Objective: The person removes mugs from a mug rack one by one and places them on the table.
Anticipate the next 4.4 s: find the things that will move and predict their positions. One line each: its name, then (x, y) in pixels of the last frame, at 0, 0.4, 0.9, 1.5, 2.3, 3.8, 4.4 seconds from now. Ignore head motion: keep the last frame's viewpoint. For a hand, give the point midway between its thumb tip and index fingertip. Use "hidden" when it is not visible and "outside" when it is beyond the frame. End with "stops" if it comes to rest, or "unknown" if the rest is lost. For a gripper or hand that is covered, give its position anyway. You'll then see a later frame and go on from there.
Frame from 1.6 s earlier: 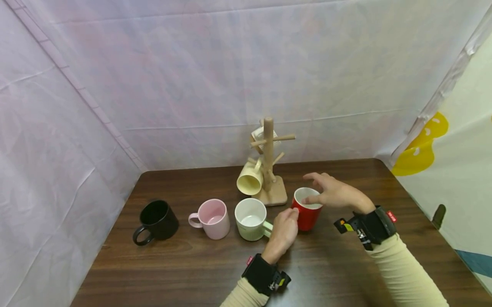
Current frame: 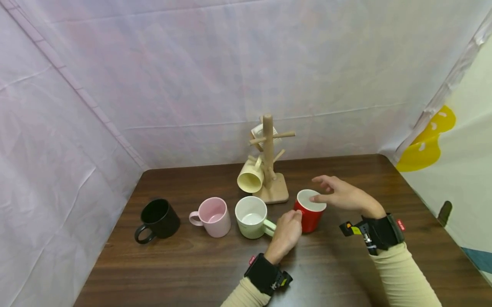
left hand: (298, 215) (298, 218) (297, 219) (297, 223) (297, 228) (295, 230) (293, 225)
right hand: (310, 190) (310, 192) (305, 199) (301, 203) (301, 207) (303, 198) (304, 189)

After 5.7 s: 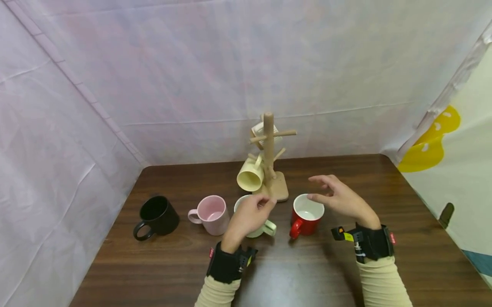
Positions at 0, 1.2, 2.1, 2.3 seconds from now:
left hand: (273, 201) (241, 176) (244, 168) (245, 169)

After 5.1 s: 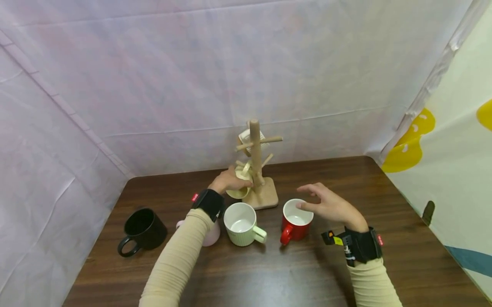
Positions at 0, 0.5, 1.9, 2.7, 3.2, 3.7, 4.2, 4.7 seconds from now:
pale yellow mug: (241, 182) (239, 182) (235, 178) (228, 178) (225, 176) (220, 175) (217, 180) (216, 181)
left hand: (242, 177) (241, 180) (233, 175) (226, 175) (222, 172) (216, 171) (213, 173) (211, 172)

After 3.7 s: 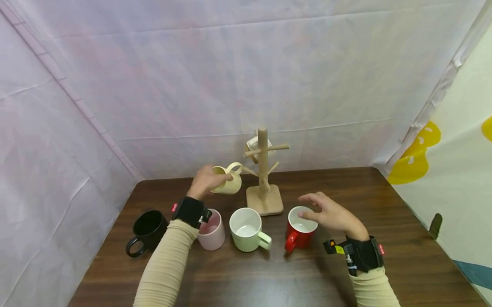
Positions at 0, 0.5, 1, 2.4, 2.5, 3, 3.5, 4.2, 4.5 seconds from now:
pale yellow mug: (227, 180) (224, 184) (223, 185) (229, 189) (231, 189) (234, 190) (243, 192) (257, 197) (262, 200)
left hand: (224, 176) (220, 178) (218, 176) (225, 175) (226, 175) (231, 177) (241, 182) (258, 190) (265, 190)

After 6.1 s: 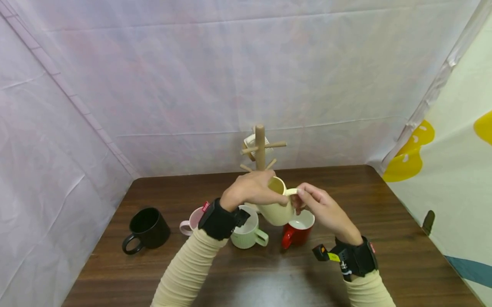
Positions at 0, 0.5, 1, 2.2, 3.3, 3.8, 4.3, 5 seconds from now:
pale yellow mug: (275, 203) (279, 202) (284, 200) (290, 194) (295, 191) (311, 188) (330, 191) (343, 201)
left hand: (279, 194) (281, 194) (287, 189) (279, 197) (266, 206) (265, 207) (264, 208) (261, 209)
right hand: (292, 196) (298, 195) (303, 192) (313, 189) (322, 187) (339, 188) (359, 195) (372, 207)

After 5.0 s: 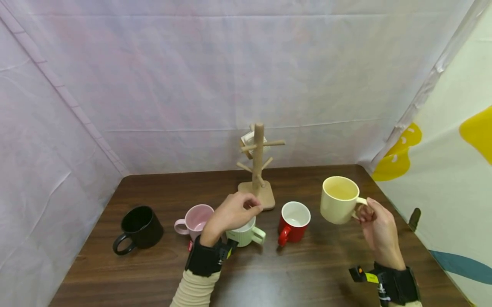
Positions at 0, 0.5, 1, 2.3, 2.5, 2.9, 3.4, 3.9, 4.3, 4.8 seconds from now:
pale yellow mug: (339, 200) (342, 202) (345, 203) (341, 209) (339, 209) (336, 211) stops
right hand: (367, 205) (370, 209) (372, 211) (365, 214) (363, 214) (358, 214) stops

